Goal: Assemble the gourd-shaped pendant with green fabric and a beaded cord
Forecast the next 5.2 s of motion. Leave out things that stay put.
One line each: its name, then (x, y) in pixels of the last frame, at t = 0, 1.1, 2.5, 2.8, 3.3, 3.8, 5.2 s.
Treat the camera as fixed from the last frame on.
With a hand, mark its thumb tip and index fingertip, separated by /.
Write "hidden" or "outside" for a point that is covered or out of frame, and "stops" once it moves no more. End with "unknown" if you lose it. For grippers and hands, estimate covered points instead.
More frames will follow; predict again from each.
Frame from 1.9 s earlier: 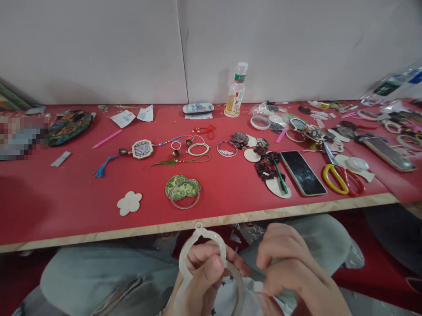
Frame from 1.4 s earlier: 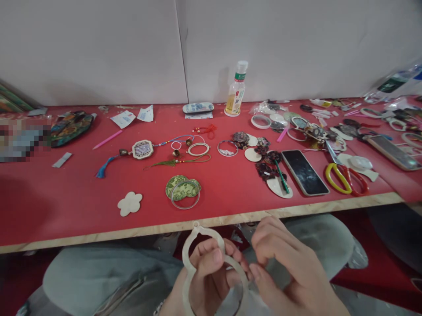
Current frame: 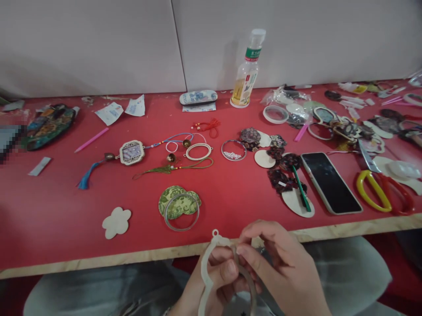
gourd-shaped wooden frame: (226, 283) (232, 306) outside outside (205, 310) (217, 271) (238, 231)
left hand: (236, 265)/(244, 265) (242, 301)/(238, 285) outside/(243, 311) (221, 287)/(230, 281) (216, 279)/(221, 274) (209, 255)/(206, 247) (189, 224)/(177, 194)
right hand: (244, 246)/(244, 243) (250, 276)/(264, 292) outside outside outside/(268, 310) (225, 301)/(225, 255) (236, 261)/(251, 219)

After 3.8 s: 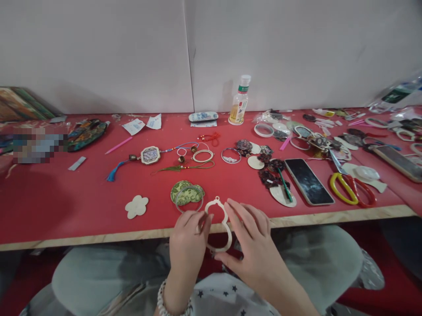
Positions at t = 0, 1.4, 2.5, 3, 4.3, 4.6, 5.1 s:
gourd-shaped wooden frame: (218, 226) (233, 205) (229, 198) (222, 199) stops
green fabric gourd piece: (187, 193) (190, 195) (210, 198) (222, 200) stops
silver metal bangle: (189, 200) (191, 198) (176, 191) stops
left hand: (212, 219)/(210, 214) (195, 208)/(186, 185) (202, 213)/(205, 203) (212, 217)/(208, 203) (214, 209)/(211, 195) (213, 209)/(210, 196) (215, 210)/(212, 199)
right hand: (223, 249)/(223, 208) (232, 226)/(242, 196) (227, 218)/(237, 192) (223, 218)/(229, 190) (233, 209)/(229, 191) stops

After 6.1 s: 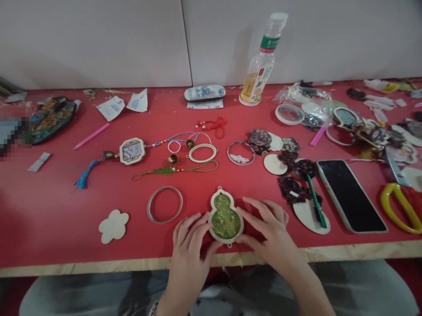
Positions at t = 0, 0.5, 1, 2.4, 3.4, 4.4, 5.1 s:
gourd-shaped wooden frame: (226, 218) (226, 218) (225, 218) (241, 274) hidden outside outside
green fabric gourd piece: (226, 219) (226, 219) (225, 219) (241, 276) hidden outside outside
left hand: (215, 239)/(214, 225) (216, 240)/(214, 224) (216, 238)/(211, 217) (222, 305)/(203, 269) unknown
right hand: (240, 233)/(235, 210) (240, 233)/(236, 210) (240, 234)/(235, 210) outside/(266, 258) unknown

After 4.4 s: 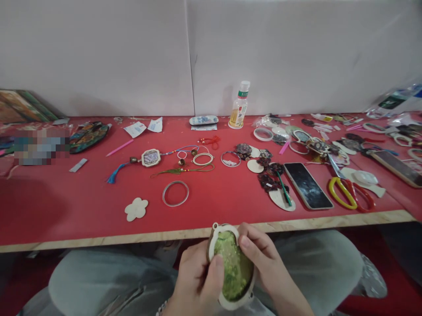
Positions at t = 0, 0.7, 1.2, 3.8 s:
gourd-shaped wooden frame: (231, 266) (246, 277) (247, 275) (233, 303)
green fabric gourd piece: (231, 266) (246, 278) (247, 276) (233, 305)
left hand: (223, 256)/(228, 273) (213, 267)/(228, 274) (226, 282)/(236, 281) (209, 308)/(228, 291)
right hand: (240, 236)/(243, 253) (250, 232)/(262, 257) (256, 234)/(253, 254) outside/(261, 306)

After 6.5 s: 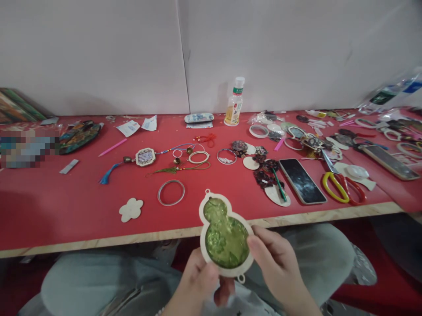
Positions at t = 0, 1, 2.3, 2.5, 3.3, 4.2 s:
gourd-shaped wooden frame: (224, 235) (222, 223) (221, 225) (217, 229) (219, 230) (222, 231)
green fabric gourd piece: (224, 236) (222, 223) (221, 225) (217, 229) (219, 231) (222, 232)
right hand: (246, 239)/(257, 262) (234, 230)/(252, 268) (234, 227)/(251, 257) (232, 230)/(250, 255) (234, 226)/(248, 252) (237, 238)/(247, 269)

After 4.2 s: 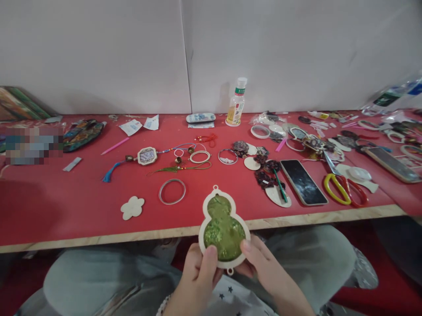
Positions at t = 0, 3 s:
gourd-shaped wooden frame: (223, 230) (242, 285)
green fabric gourd piece: (223, 231) (242, 286)
left hand: (213, 242)/(214, 264) (213, 281)/(227, 287)
right hand: (238, 237)/(247, 268) (250, 271)/(253, 294)

